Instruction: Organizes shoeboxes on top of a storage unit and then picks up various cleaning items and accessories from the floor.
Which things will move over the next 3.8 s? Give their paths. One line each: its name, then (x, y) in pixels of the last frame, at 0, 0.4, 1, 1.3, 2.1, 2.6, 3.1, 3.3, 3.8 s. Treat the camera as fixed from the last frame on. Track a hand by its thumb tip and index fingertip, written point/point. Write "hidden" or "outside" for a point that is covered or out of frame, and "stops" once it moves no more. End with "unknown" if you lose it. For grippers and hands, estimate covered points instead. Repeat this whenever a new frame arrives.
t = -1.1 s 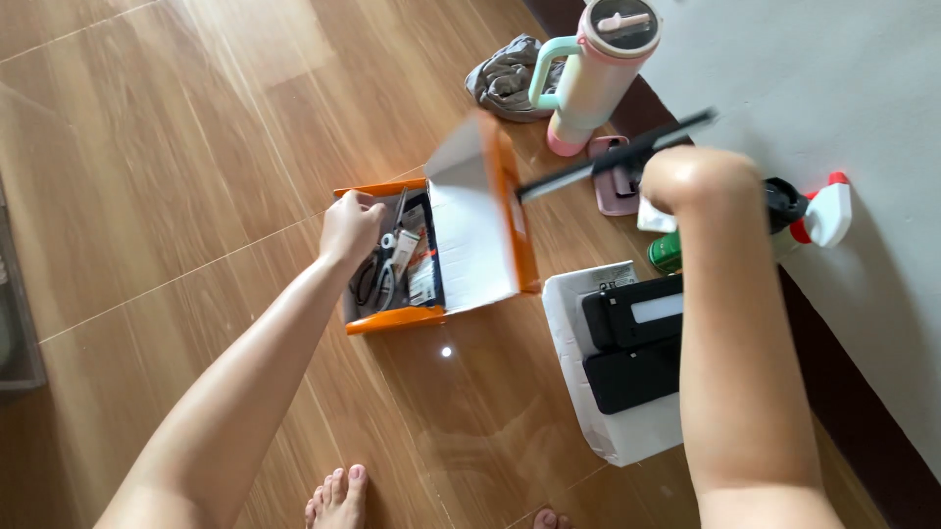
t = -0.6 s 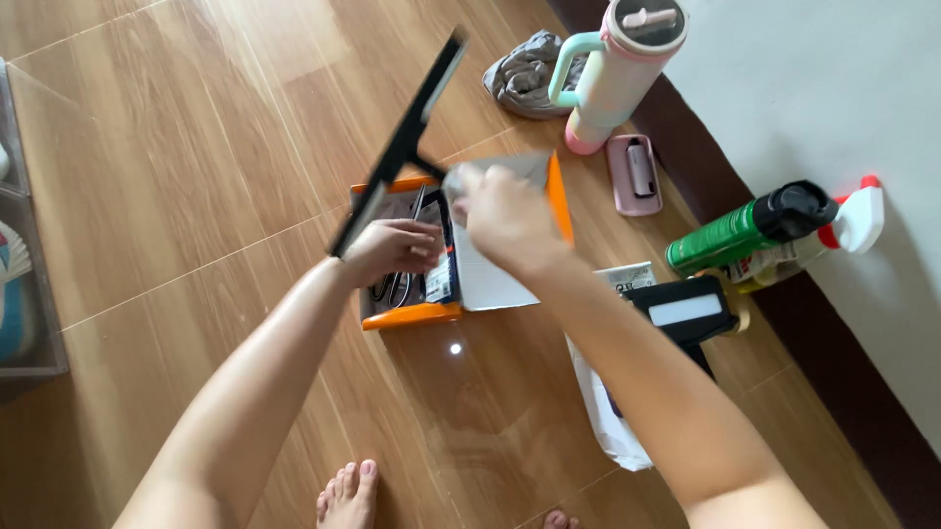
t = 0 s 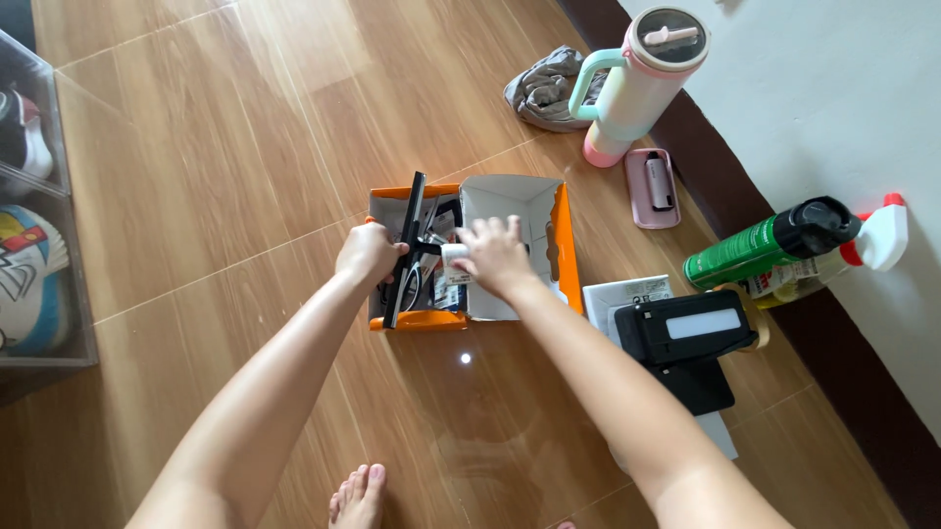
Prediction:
orange shoebox: (465, 253) (462, 251) (482, 247) (443, 242) (442, 253) (442, 253) (462, 248) (468, 243) (479, 238)
black squeegee with white tag: (426, 248) (421, 222) (364, 142) (301, 103) (440, 243) (439, 227) (457, 229) (462, 225) (476, 217)
green aerosol can with black cap: (765, 245) (765, 245) (765, 245) (765, 245) (765, 245) (760, 235) (759, 236) (787, 204) (629, 196)
spray bottle with white and red trigger: (826, 264) (826, 264) (826, 264) (826, 264) (826, 264) (873, 229) (859, 222) (913, 185) (745, 147)
left hand: (410, 246)/(396, 256) (403, 211)/(396, 224) (329, 146)/(342, 163) (278, 115)/(299, 125) (428, 219)/(420, 220) (430, 225)/(354, 213) (435, 236)/(428, 255) (446, 230)/(433, 246) (448, 227)/(442, 238)
right hand: (455, 264)/(459, 229) (540, 224)/(556, 219) (585, 167)/(575, 187) (480, 188)/(450, 179) (641, 199)/(657, 190) (768, 206)/(861, 234) (748, 212)/(821, 200) (761, 176)/(837, 168) (585, 190)/(639, 146)

